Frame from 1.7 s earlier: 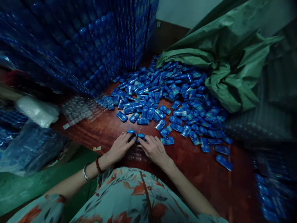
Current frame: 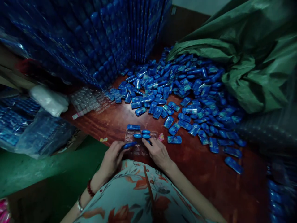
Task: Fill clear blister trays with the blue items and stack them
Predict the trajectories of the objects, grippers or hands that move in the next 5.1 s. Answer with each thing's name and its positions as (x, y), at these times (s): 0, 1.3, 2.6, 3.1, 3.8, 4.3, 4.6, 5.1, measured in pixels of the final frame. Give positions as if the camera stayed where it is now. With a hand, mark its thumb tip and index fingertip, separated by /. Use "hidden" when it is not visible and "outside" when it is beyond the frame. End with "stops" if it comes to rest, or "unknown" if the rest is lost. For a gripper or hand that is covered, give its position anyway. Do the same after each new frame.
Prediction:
small blue packet: (129, 145) (135, 139) (135, 140) (140, 125) stops
small blue packet: (146, 141) (148, 126) stops
small blue packet: (134, 127) (129, 122) hidden (131, 119) (125, 120) (139, 131) (139, 127) (138, 128)
small blue packet: hidden (169, 122) (169, 122) (168, 121) (151, 133) (147, 131) stops
left hand: (124, 149)/(127, 143) (133, 144)/(139, 139) (133, 145)/(140, 141) (137, 117)/(138, 114) (124, 122)/(123, 118) (136, 136)/(142, 132) (138, 134)/(143, 132) (169, 137)/(174, 132)
right hand: (149, 144)/(142, 139) (134, 124)/(127, 118) (131, 130)/(133, 129) (166, 124)/(170, 116) (155, 137)/(149, 131) (146, 136)/(143, 135) (152, 137)/(146, 129) (172, 144)/(177, 138)

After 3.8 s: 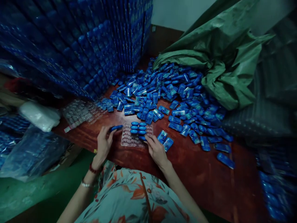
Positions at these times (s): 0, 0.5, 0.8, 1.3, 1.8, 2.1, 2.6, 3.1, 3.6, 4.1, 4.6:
small blue packet: (116, 128) (131, 137) (132, 134) stops
small blue packet: (162, 137) (162, 137) (162, 137) (163, 135) (138, 145) (128, 140) stops
small blue packet: (168, 144) (168, 144) (168, 144) (169, 147) (154, 143) (140, 141) stops
small blue packet: hidden hidden hidden hidden hidden hidden hidden (144, 112) (111, 131) (122, 146) (130, 156)
small blue packet: hidden hidden hidden hidden hidden hidden (148, 119) (149, 116) (162, 144) (147, 147) (137, 146)
left hand: (116, 130)/(115, 126) (129, 142)/(135, 138) (131, 141)/(136, 138) (162, 140)/(166, 134) (130, 151)/(139, 142) (123, 145)/(129, 139) (128, 145)/(134, 141) (144, 115)/(149, 109) (112, 129)/(112, 124) (112, 149)/(115, 148) (129, 158)/(131, 152)
right hand: (147, 141)/(142, 136) (138, 141)/(136, 141) (144, 142)/(138, 135) (165, 147)/(170, 140) (159, 146)/(159, 141) (145, 143)/(139, 140) (140, 143)/(137, 138) (148, 118)/(152, 110) (161, 139)/(161, 134) (150, 149)/(149, 145) (139, 148)/(137, 143)

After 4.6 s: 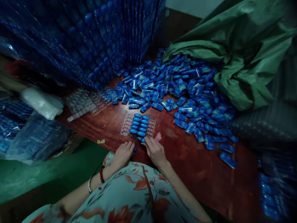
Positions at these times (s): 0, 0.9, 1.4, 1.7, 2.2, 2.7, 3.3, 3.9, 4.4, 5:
small blue packet: (133, 149) (133, 140) (133, 136) (134, 134) (134, 137) stops
small blue packet: hidden hidden hidden hidden (139, 102) (135, 99) (130, 117) stops
small blue packet: hidden hidden hidden hidden (143, 109) (160, 114) (160, 121) (153, 121) stops
small blue packet: hidden hidden hidden hidden hidden hidden hidden (175, 118) (175, 118) (171, 127)
left hand: (132, 151)/(134, 145) (130, 144)/(136, 140) (127, 143)/(136, 136) (128, 141)/(138, 133) (136, 105)/(140, 101) (136, 104)/(137, 102) (125, 118)/(131, 117) (124, 117)/(130, 119) (127, 117)/(134, 112) (136, 108)/(136, 104)
right hand: (143, 142)/(142, 137) (143, 142)/(140, 137) (146, 141)/(141, 137) (146, 142)/(140, 137) (150, 110)/(142, 108) (158, 116)/(158, 111) (162, 122)/(163, 120) (157, 124)/(149, 119) (159, 123)/(153, 116) (168, 127)/(169, 121)

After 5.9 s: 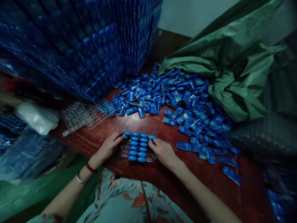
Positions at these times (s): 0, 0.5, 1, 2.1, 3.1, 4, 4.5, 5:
clear blister tray: (95, 116) (95, 116) (95, 116) (95, 116) (97, 124) (105, 137) stops
small blue packet: hidden (122, 111) (126, 115) (125, 141) (125, 137) stops
small blue packet: hidden (141, 112) (148, 118) (151, 149) (148, 155) stops
small blue packet: hidden hidden hidden hidden (124, 106) (122, 143) stops
small blue packet: hidden hidden hidden hidden (131, 104) (149, 156) (151, 151) (150, 146)
left hand: (120, 141)/(127, 136) (127, 122)/(129, 122) (125, 117)/(126, 113) (121, 145)/(128, 144) (124, 111)/(125, 108) (118, 146)/(125, 142) (120, 147)/(125, 144) (121, 147)/(127, 143)
right hand: (153, 145)/(148, 143) (152, 121)/(149, 120) (152, 121)/(147, 114) (155, 151)/(147, 145) (132, 108)/(128, 100) (156, 161)/(149, 155) (158, 159)/(149, 154) (156, 152)/(147, 147)

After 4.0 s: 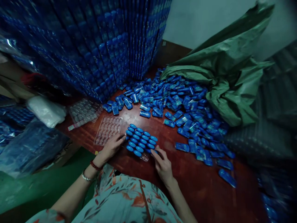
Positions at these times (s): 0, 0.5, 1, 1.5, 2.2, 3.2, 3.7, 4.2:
small blue packet: (150, 151) (152, 147) (152, 142) stops
small blue packet: hidden hidden (146, 113) (146, 113) (146, 109) (127, 142) stops
small blue packet: hidden hidden hidden (158, 110) (161, 107) (152, 148) stops
small blue packet: hidden hidden hidden hidden (155, 117) (155, 117) (155, 117) (161, 125)
left hand: (122, 140)/(128, 137) (124, 141)/(128, 139) (124, 141)/(130, 138) (127, 136)/(133, 135) (146, 111)/(148, 111) (125, 145)/(132, 143) (125, 117)/(128, 113) (132, 113)/(134, 109)
right hand: (157, 157)/(150, 150) (159, 155)/(150, 150) (157, 148)/(149, 143) (156, 147)/(148, 141) (159, 112)/(158, 110) (157, 151)/(153, 150) (159, 133)/(157, 133) (159, 128)/(160, 123)

